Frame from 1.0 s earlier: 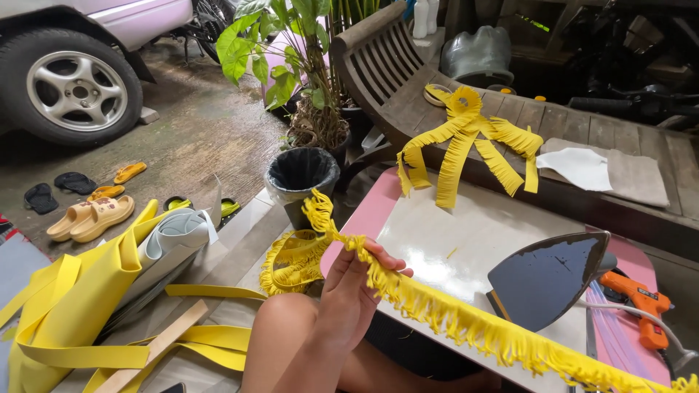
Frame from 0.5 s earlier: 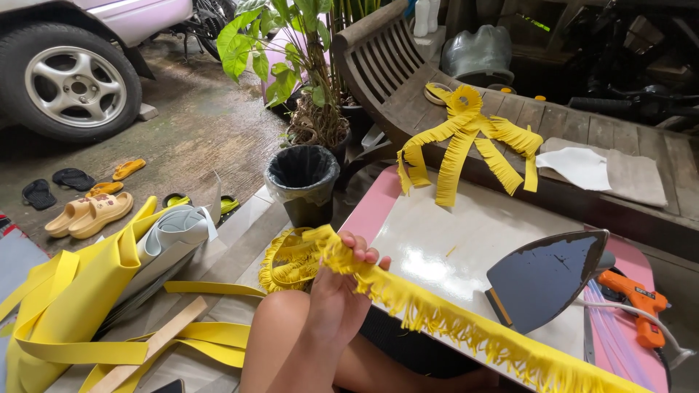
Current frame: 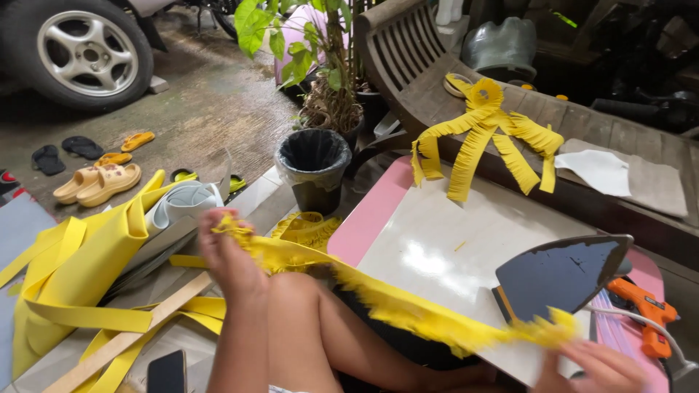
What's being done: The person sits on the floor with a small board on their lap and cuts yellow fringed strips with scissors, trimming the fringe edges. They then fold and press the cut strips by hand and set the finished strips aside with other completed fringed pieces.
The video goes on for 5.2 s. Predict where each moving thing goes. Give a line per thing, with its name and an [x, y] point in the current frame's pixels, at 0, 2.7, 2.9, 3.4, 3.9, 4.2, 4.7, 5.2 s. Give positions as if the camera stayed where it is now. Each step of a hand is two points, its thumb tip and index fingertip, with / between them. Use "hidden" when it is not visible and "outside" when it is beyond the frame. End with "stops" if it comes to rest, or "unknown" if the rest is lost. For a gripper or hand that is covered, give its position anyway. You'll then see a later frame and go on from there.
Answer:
long yellow fringed strip: [377, 297] [298, 242] stops
short yellow fringed strip: hidden [360, 309] [360, 330] outside outside outside [434, 388] [466, 300]
left hand: [222, 214]/[226, 212] [356, 310]/[348, 300] [363, 342]/[358, 322] outside outside outside [381, 384]/[385, 386] [447, 307]/[465, 310]
right hand: [551, 331]/[569, 347] [362, 343]/[360, 328] [371, 320]/[350, 322] outside outside outside outside [484, 360]/[489, 351]

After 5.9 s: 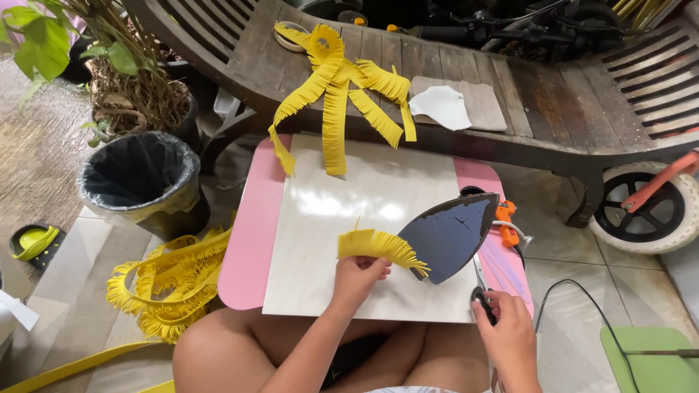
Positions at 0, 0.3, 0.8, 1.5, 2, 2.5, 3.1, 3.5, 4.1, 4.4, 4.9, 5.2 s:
short yellow fringed strip: [380, 247] [403, 248] stops
black-handled scissors: [482, 290] [482, 288] [503, 306] [469, 328] [475, 315] [473, 314] [470, 312] [471, 312] [467, 322] [468, 320] [486, 335] [492, 337]
left hand: [384, 263]/[384, 258] [397, 264]/[395, 259] [399, 267]/[396, 263] [398, 266]/[397, 261] [401, 267]/[397, 262] [402, 265]/[393, 266] [398, 272]/[394, 268] [395, 274]/[393, 266] [398, 270]/[394, 266] stops
right hand: [477, 308]/[487, 298] [478, 306]/[487, 297] [512, 326]/[509, 305] [488, 348]/[478, 334] [493, 332]/[485, 319] [498, 330]/[489, 322] [493, 329]/[486, 323] [494, 328]/[487, 326] [488, 337]/[482, 331] [491, 335]/[484, 331] [513, 355]/[506, 350] [520, 358]/[513, 353]

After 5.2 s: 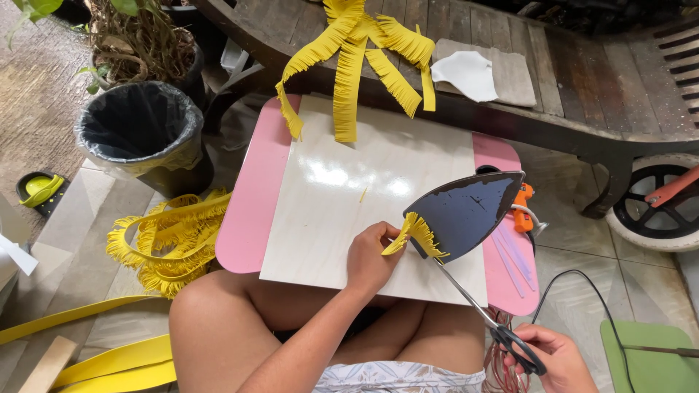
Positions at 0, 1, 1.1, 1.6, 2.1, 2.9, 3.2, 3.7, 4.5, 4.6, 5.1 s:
black-handled scissors: [490, 322] [492, 330] [488, 329] [463, 302] [464, 296] [469, 293] [470, 293] [471, 298] [462, 289] stops
left hand: [406, 244]/[399, 243] [405, 243]/[398, 242] [403, 245]/[398, 241] [399, 249]/[398, 240] [398, 249]/[398, 238] [400, 245]/[397, 236] [395, 244]/[393, 230] [396, 240]/[390, 232] [396, 240]/[394, 230] [393, 238]/[393, 229] [391, 231]/[388, 227]
right hand: [517, 345]/[510, 339] [520, 358]/[514, 351] [514, 351]/[506, 343] [480, 319]/[476, 315] [486, 313]/[482, 313] [491, 310]/[486, 309] [491, 310]/[487, 310] [492, 316]/[487, 313] [482, 305]/[477, 305] stops

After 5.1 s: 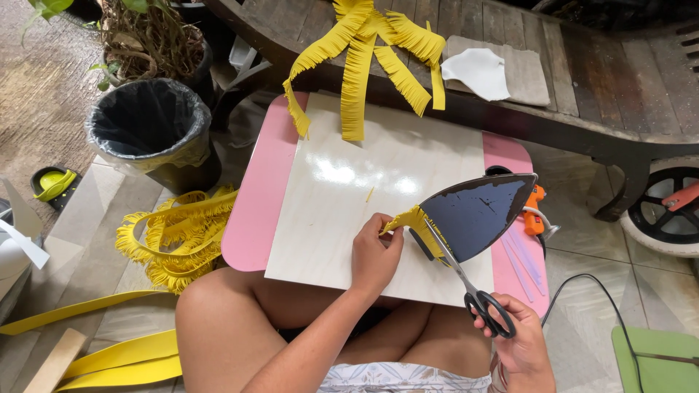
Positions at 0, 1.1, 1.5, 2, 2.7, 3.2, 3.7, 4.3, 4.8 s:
black-handled scissors: [471, 290] [473, 293] [474, 293] [467, 301] [475, 300] [467, 299] [478, 298] [467, 302] [489, 313]
right hand: [493, 307]/[486, 305] [495, 311]/[489, 310] [496, 311]/[490, 311] [486, 319]/[481, 317] [496, 318]/[492, 318] [486, 317]/[480, 316] [500, 316]/[496, 315] [485, 318]/[481, 317] [520, 339]/[512, 340]

